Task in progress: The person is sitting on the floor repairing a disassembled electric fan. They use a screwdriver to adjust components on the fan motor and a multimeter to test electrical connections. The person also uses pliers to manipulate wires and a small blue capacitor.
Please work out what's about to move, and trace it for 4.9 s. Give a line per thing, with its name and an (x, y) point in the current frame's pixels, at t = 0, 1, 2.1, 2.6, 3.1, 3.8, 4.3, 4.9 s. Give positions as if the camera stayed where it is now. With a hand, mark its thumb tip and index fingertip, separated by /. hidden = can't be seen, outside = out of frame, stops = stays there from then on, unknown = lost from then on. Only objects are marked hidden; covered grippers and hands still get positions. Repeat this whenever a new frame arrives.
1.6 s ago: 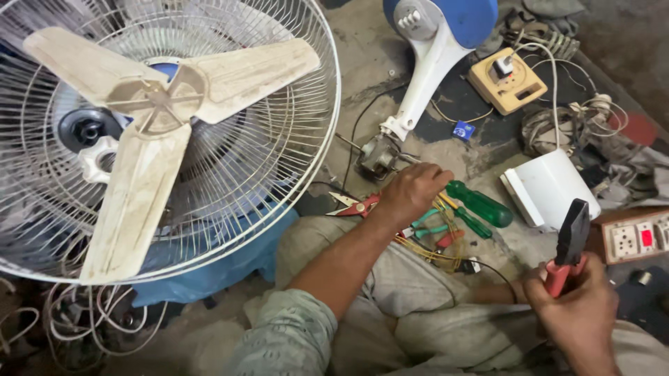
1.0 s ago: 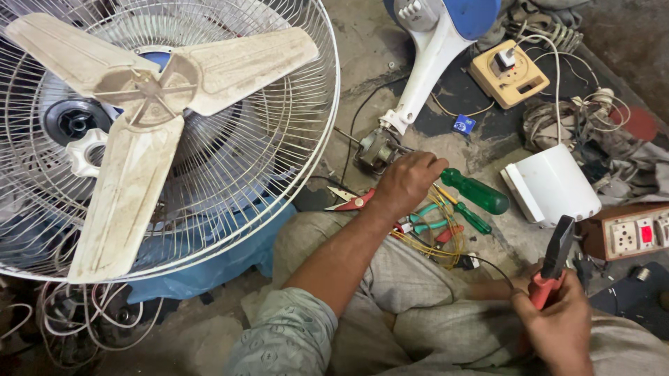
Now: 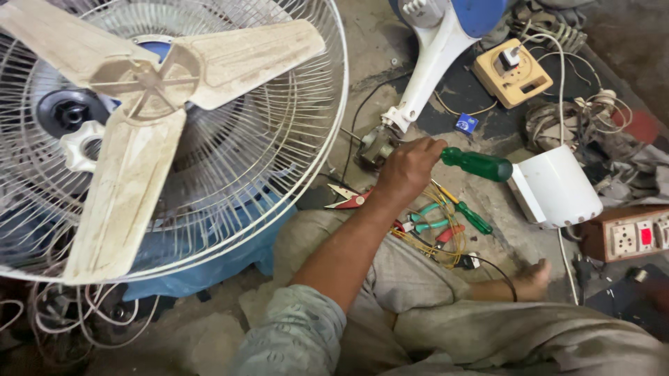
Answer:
red-handled pliers: (548, 274) (540, 266) hidden (570, 276) (566, 274) (525, 239) (504, 220) hidden
large green screwdriver: (444, 155) (450, 172) (455, 161) (453, 161) (448, 158) (432, 141) (449, 170) (465, 189)
left hand: (431, 154)/(442, 147) (435, 171)/(447, 163) (438, 161)/(447, 153) (437, 160)/(448, 153) (435, 156)/(442, 150) (421, 142)/(429, 129) (438, 166)/(446, 160) (401, 156)/(365, 117)
right hand: (542, 267)/(574, 243) (511, 286)/(533, 271) (519, 259)/(549, 240) (537, 289)/(563, 281) (532, 291)/(556, 283) (540, 241)/(565, 225) (484, 237)/(504, 219) (472, 203)/(466, 199)

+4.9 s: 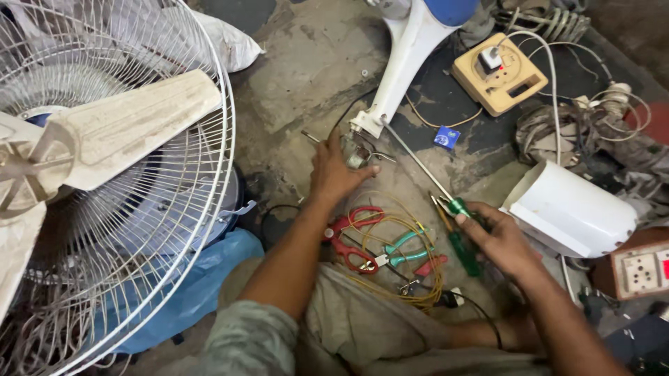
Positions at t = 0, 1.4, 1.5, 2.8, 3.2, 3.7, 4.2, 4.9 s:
large green screwdriver: (453, 204) (433, 211) (433, 212) (424, 198) (429, 191) (431, 182) (430, 186) (433, 192)
left hand: (375, 173)/(333, 130) (360, 163)/(339, 137) (360, 164)/(339, 137) (364, 164)/(344, 140) (366, 167)/(342, 141) (365, 169)/(342, 140) (366, 165)/(340, 139) (368, 163)/(345, 139)
right hand: (460, 222)/(456, 213) (446, 239)/(448, 215) (444, 239)/(450, 216) (455, 239)/(445, 207) (454, 220)/(444, 189) (456, 210)/(443, 179) (457, 223)/(439, 176) (458, 218)/(453, 185)

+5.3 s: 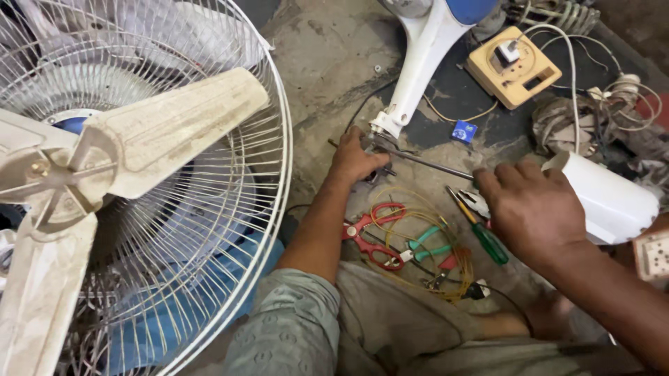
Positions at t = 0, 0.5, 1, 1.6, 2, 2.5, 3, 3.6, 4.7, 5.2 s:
large green screwdriver: (474, 180) (482, 245) stops
small green screwdriver with yellow shaft: (476, 226) (476, 226) (482, 222) (471, 200) (427, 162) (427, 168) (417, 164) (418, 154) (426, 168) (428, 170)
right hand: (494, 207)/(483, 172) (504, 243)/(501, 229) (485, 238)/(501, 217) (467, 210)/(473, 199) (431, 174)/(428, 159) (430, 181)/(425, 165) (425, 169)/(418, 161) (430, 169)/(425, 159) (431, 169)/(430, 172) (429, 168)/(423, 182)

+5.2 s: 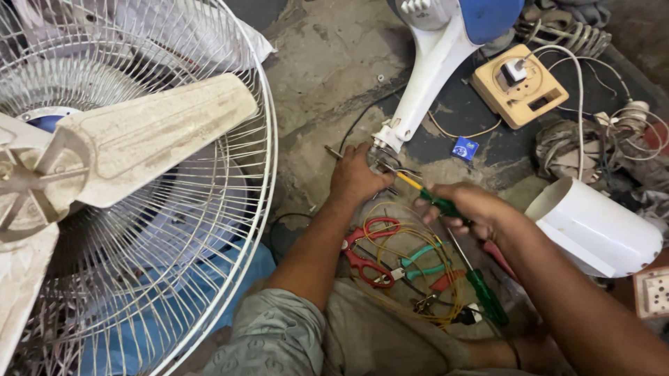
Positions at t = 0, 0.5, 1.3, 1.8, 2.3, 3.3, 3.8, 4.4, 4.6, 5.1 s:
small green screwdriver with yellow shaft: (424, 192) (423, 190) (424, 192) (425, 190) (422, 194) (423, 188) (431, 187) (373, 219) (373, 219) (395, 203)
right hand: (426, 188)/(418, 201) (421, 189)/(419, 202) (424, 191)/(417, 202) (424, 186)/(423, 200) (448, 183)/(443, 182) (423, 194)/(428, 193) (427, 192)/(433, 186) (395, 191)/(392, 202) (364, 229)/(374, 217) (387, 218)/(387, 218)

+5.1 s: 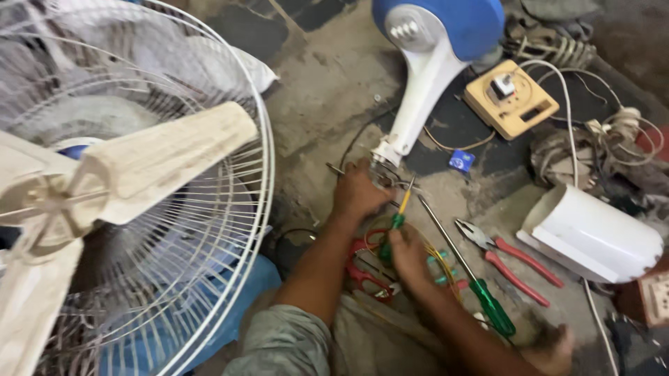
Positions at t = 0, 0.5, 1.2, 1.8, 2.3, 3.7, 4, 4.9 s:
small green screwdriver with yellow shaft: (398, 218) (432, 209) (426, 204) (425, 207) (431, 201) stops
right hand: (394, 234)/(394, 234) (437, 224)/(438, 209) (438, 210)/(433, 212) (447, 206)/(439, 216) (460, 197)/(455, 198) (458, 210)/(455, 200) (457, 213)/(459, 195) (465, 207)/(457, 199)

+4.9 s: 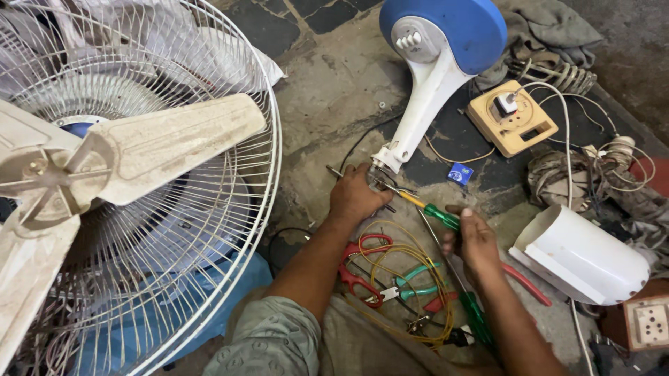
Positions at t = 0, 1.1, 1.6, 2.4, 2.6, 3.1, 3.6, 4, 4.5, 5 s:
small green screwdriver with yellow shaft: (426, 208) (430, 203) (428, 203) (429, 205) (427, 207) (504, 232) (503, 217) (498, 218) (508, 213) (503, 225)
left hand: (391, 195)/(366, 162) (392, 193)/(365, 159) (386, 198)/(380, 164) (378, 178)/(383, 179) (379, 179)/(382, 180) (385, 181)/(384, 181) (388, 185)/(390, 183) (426, 190)/(428, 187) (322, 195)/(324, 190) (393, 240)/(394, 225)
right hand: (459, 213)/(451, 204) (461, 209)/(454, 202) (457, 211)/(453, 202) (461, 213)/(452, 204) (458, 215)/(451, 205) (534, 255)/(531, 241) (525, 240)/(524, 227) (525, 239)/(521, 229) (496, 242)/(496, 231) (492, 250)/(499, 238)

